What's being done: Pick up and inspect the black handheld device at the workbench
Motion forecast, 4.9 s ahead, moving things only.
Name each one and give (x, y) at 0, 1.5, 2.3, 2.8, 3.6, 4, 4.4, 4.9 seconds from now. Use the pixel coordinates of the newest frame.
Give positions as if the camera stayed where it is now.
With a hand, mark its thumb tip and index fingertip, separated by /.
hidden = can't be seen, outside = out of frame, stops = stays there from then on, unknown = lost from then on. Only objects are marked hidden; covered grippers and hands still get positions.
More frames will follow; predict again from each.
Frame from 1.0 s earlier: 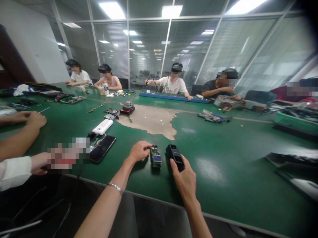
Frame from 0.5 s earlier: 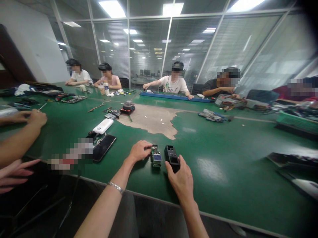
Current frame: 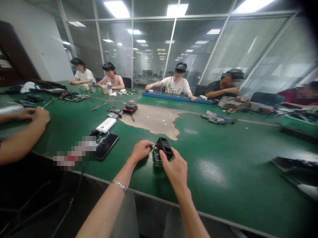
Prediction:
black handheld device casing: (164, 148) (159, 154) (176, 157) (175, 158) (165, 151) (160, 151) (159, 153) (158, 156)
right hand: (164, 152)/(169, 148) (156, 157)/(163, 154) (174, 160)/(181, 157) (171, 163)/(185, 158) (164, 155)/(171, 152) (158, 154)/(165, 151) (156, 158)/(164, 154) (156, 162)/(166, 156)

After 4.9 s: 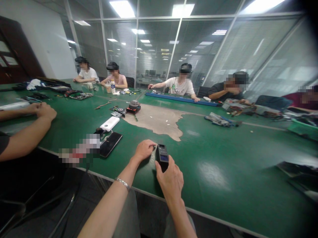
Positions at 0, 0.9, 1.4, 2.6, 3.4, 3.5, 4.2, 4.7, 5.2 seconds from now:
black handheld device casing: (162, 156) (164, 154) (176, 149) (184, 160) (166, 150) (165, 151) (164, 155) stops
right hand: (160, 162)/(170, 156) (161, 158)/(168, 155) (174, 154)/(183, 151) (179, 165)/(197, 160) (165, 154)/(172, 152) (164, 154)/(171, 152) (161, 159)/(169, 156) (160, 161)/(173, 154) (161, 161)/(168, 157)

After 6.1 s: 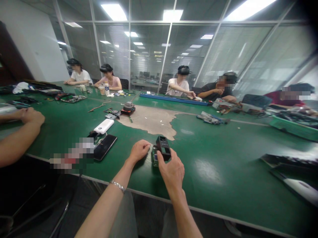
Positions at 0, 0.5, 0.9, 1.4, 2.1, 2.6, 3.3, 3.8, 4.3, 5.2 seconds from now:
black handheld device casing: (163, 147) (180, 155) (178, 158) (179, 159) (168, 151) (158, 152) (158, 156) (158, 154) (163, 147) (177, 156)
right hand: (161, 153)/(168, 149) (177, 159)/(185, 156) (176, 163)/(183, 160) (175, 163)/(189, 159) (168, 155)/(173, 153) (157, 154)/(163, 153) (156, 163)/(166, 157) (154, 157)/(162, 155) (161, 150)/(167, 149) (174, 160)/(183, 158)

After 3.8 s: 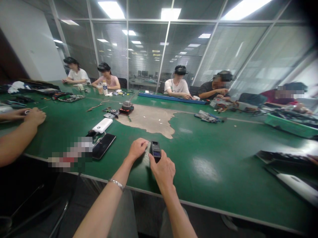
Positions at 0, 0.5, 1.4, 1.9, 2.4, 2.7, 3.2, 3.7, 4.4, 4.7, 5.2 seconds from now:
black handheld device casing: (156, 152) (161, 145) (175, 154) (175, 153) (174, 150) (161, 147) (156, 149) (156, 153) (164, 144) (177, 149) (177, 154)
right hand: (153, 155)/(160, 153) (159, 148)/(165, 146) (172, 157)/(181, 155) (183, 156)/(187, 156) (173, 153)/(182, 150) (160, 150)/(171, 144) (154, 152)/(166, 146) (152, 157)/(165, 150) (162, 148)/(169, 145) (175, 152)/(183, 149) (175, 157)/(183, 154)

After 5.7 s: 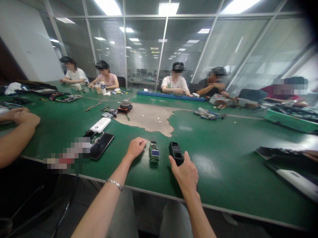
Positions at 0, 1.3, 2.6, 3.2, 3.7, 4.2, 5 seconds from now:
black handheld device casing: (176, 153) (154, 151) (178, 149) (177, 154) (177, 154) (160, 146) (154, 151)
right hand: (173, 157)/(187, 153) (151, 155)/(161, 150) (176, 152)/(188, 147) (175, 158)/(189, 152) (176, 158)/(189, 151) (159, 149)/(172, 142) (152, 156)/(164, 147)

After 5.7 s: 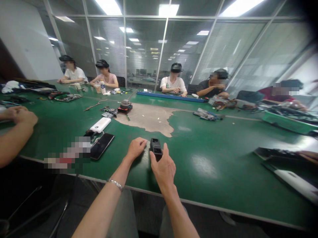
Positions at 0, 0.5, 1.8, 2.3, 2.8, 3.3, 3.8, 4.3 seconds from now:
black handheld device casing: (156, 149) (179, 149) (172, 149) (157, 147) (155, 152) (156, 153) (155, 151) (166, 144)
right hand: (155, 152)/(168, 144) (178, 152)/(192, 146) (172, 154)/(185, 146) (155, 149)/(168, 141) (153, 156)/(165, 147) (152, 161)/(166, 152) (152, 155)/(166, 146) (165, 147)/(180, 138)

